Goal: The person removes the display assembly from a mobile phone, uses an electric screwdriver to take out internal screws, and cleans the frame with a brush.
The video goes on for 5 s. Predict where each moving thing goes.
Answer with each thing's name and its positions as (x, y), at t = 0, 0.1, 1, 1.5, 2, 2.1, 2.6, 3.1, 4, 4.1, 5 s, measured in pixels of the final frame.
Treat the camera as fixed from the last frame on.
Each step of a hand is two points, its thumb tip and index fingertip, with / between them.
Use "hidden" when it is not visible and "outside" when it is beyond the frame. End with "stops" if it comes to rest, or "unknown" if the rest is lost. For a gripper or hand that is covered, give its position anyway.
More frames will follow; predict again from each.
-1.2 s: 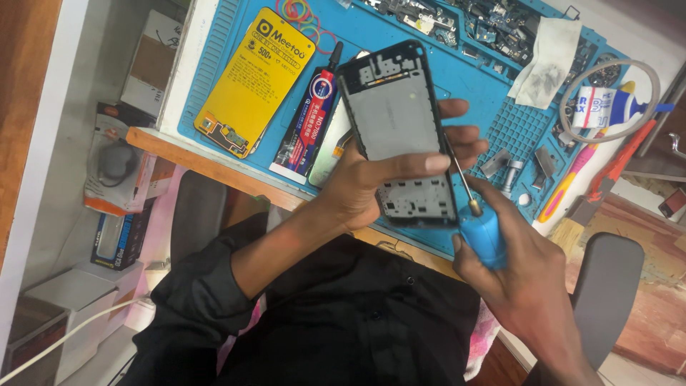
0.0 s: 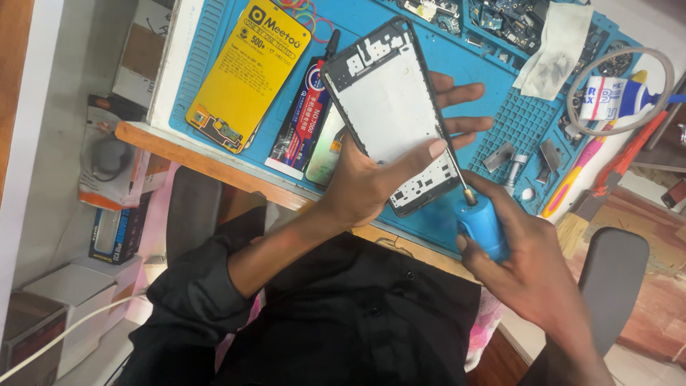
black phone frame with silver plate: (391, 116) (390, 118) (391, 123) (395, 123) (400, 126) (406, 131) (436, 154) (420, 158) (393, 187) (390, 185) (397, 179)
blue electric screwdriver: (482, 228) (479, 225) (471, 216) (472, 213) (475, 210) (477, 208) (501, 204) (529, 201) (570, 192) (551, 212) (508, 207)
left hand: (438, 145)/(443, 91) (437, 143)/(439, 93) (439, 146)/(436, 100) (439, 146)/(438, 98) (440, 151)/(446, 104) (442, 154)/(450, 102) (453, 171)/(471, 104) (411, 107)/(472, 73) (409, 122)/(480, 132) (409, 115)/(474, 96) (410, 122)/(473, 112)
right hand: (463, 242)/(469, 177) (458, 239)/(464, 178) (453, 225)/(461, 172) (451, 220)/(466, 168) (454, 218)/(472, 164) (456, 217)/(477, 164) (476, 209)/(496, 155) (500, 210)/(521, 145) (531, 202)/(558, 134) (520, 219)/(538, 148) (484, 216)/(500, 156)

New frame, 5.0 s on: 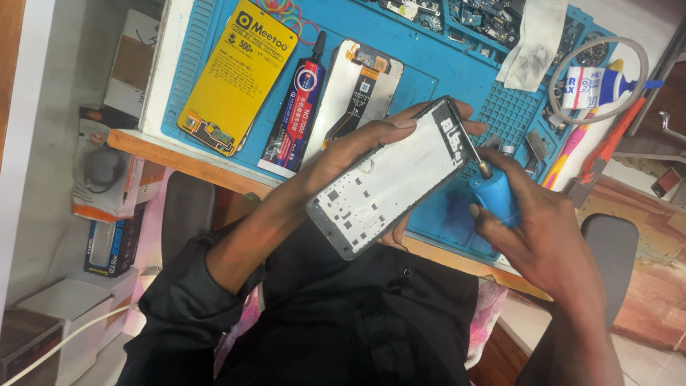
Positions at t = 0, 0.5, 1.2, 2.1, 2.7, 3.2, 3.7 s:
black phone frame with silver plate: (388, 178) (388, 175) (378, 174) (384, 176) (394, 145) (367, 129) (372, 93)
blue electric screwdriver: (496, 200) (495, 198) (499, 204) (492, 205) (517, 182) (441, 214) (441, 214)
left hand: (397, 122)/(458, 111) (400, 116)/(460, 114) (391, 116)/(460, 120) (396, 116)/(460, 120) (362, 82)/(423, 54) (303, 67)/(379, 28) (316, 42)/(402, 30)
right hand: (475, 212)/(487, 153) (471, 212)/(482, 155) (480, 219)/(485, 160) (471, 217)/(479, 163) (485, 186)/(521, 127) (493, 152)/(532, 130) unknown

